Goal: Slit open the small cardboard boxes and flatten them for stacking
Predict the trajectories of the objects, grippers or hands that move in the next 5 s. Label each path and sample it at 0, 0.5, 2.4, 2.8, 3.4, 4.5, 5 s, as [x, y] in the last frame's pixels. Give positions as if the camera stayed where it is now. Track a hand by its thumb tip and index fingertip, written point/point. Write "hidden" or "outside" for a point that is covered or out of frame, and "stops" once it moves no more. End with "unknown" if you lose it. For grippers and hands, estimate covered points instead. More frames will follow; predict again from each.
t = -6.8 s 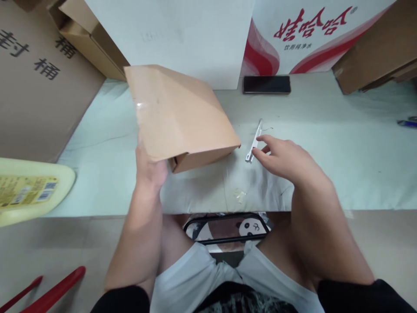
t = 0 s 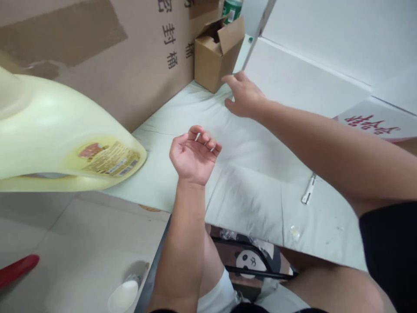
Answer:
small brown cardboard box: [217, 54] [218, 60] [277, 149] [320, 162] [310, 162] [287, 141] [299, 141]
white utility knife: [309, 190] [309, 190] [312, 179] [357, 173] [339, 181] [309, 179] [364, 193]
left hand: [188, 130]/[197, 132] [196, 127]/[204, 127] [279, 154]/[278, 140] [316, 192]/[328, 173] [320, 191]/[316, 175] [291, 170]/[281, 150] [260, 154]/[263, 155]
right hand: [228, 103]/[222, 82] [214, 70]/[229, 48] [312, 186]/[308, 177] [352, 180]/[347, 171] [329, 187]/[323, 174] [302, 180]/[288, 178] [355, 197]/[330, 189]

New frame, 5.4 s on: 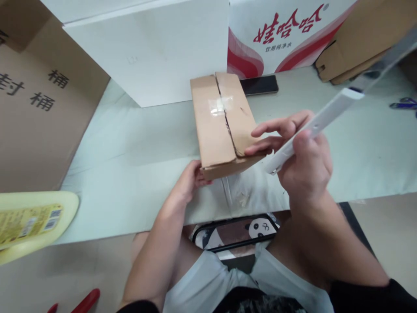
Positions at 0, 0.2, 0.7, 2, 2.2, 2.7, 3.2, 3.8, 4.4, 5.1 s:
small brown cardboard box: [223, 124] [223, 130] [216, 133] [223, 138] [223, 138] [223, 138] [221, 136] [220, 136] [217, 134] [217, 134]
white utility knife: [326, 117] [287, 119] [304, 109] [258, 121] [259, 121] [266, 115] [292, 116] [255, 197] [242, 203] [241, 198]
left hand: [204, 159]/[212, 164] [198, 159]/[198, 160] [216, 180]/[218, 158] [221, 185]/[225, 167] [220, 185]/[225, 166] [220, 185]/[224, 166] [219, 183]/[221, 164] [219, 183]/[221, 163] [216, 181]/[216, 162] [215, 183]/[216, 161]
right hand: [296, 126]/[280, 142] [267, 126]/[256, 140] [271, 119]/[263, 134] [246, 128]/[246, 137] [247, 129]/[249, 139] [251, 128]/[253, 139] [260, 138]/[264, 149] [252, 210]/[265, 211] [250, 204]/[240, 211] [253, 202]/[240, 204]

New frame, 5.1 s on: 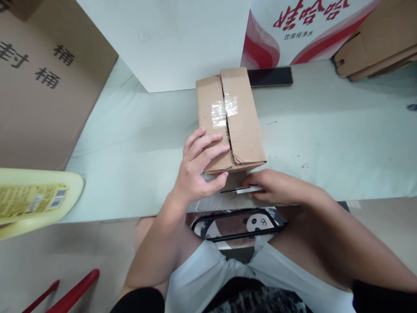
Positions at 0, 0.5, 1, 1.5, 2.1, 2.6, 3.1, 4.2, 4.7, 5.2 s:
white utility knife: [246, 190] [250, 205] [229, 199] [244, 192] [320, 131] [326, 135] [314, 153] outside [408, 75] [308, 122]
scrap of clear tape: hidden hidden hidden hidden [302, 142] [316, 146] hidden [379, 145] stops
left hand: [224, 171]/[228, 149] [224, 171]/[227, 148] [225, 170]/[229, 149] [225, 171]/[228, 148] [226, 170]/[230, 148] [228, 170]/[231, 149] [228, 169]/[232, 148] [228, 169]/[231, 148] [230, 169]/[235, 148] [233, 171]/[241, 152]
right hand: [258, 194]/[244, 195] [258, 202]/[251, 210] [242, 196]/[228, 197] [253, 198]/[245, 199] [303, 143]/[304, 143] [315, 147]/[313, 146] [310, 162]/[310, 162] [396, 146]/outside [331, 101]/[334, 83] [280, 117]/[263, 104]

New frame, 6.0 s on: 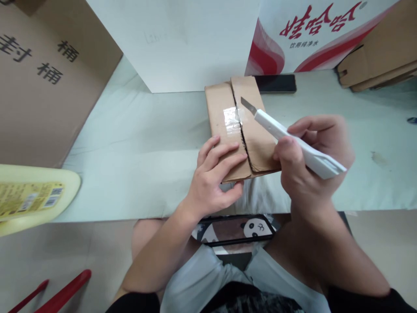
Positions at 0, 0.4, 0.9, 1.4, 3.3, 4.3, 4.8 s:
white utility knife: [293, 142] [283, 131] [274, 136] [266, 138] hidden hidden [287, 155]
right hand: [280, 137]/[288, 137] [269, 147]/[268, 127] [270, 145]/[263, 134] [260, 148]/[255, 140] unknown

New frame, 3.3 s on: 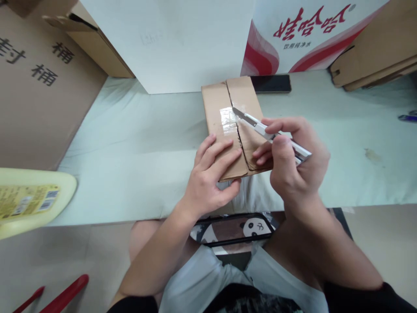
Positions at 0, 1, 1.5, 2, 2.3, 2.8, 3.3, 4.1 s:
small brown cardboard box: [236, 128] [236, 127] [236, 127] [235, 126] [228, 123] [202, 117] [223, 176] [217, 182]
white utility knife: hidden hidden [281, 152] [277, 127] [276, 120] [261, 151] [261, 151] hidden
left hand: [235, 176]/[242, 152] [235, 177]/[242, 152] [236, 177]/[242, 150] [233, 175]/[224, 139] [218, 170]/[205, 137] [148, 139]/[155, 131] [159, 138]/[160, 139] [195, 188]/[170, 128]

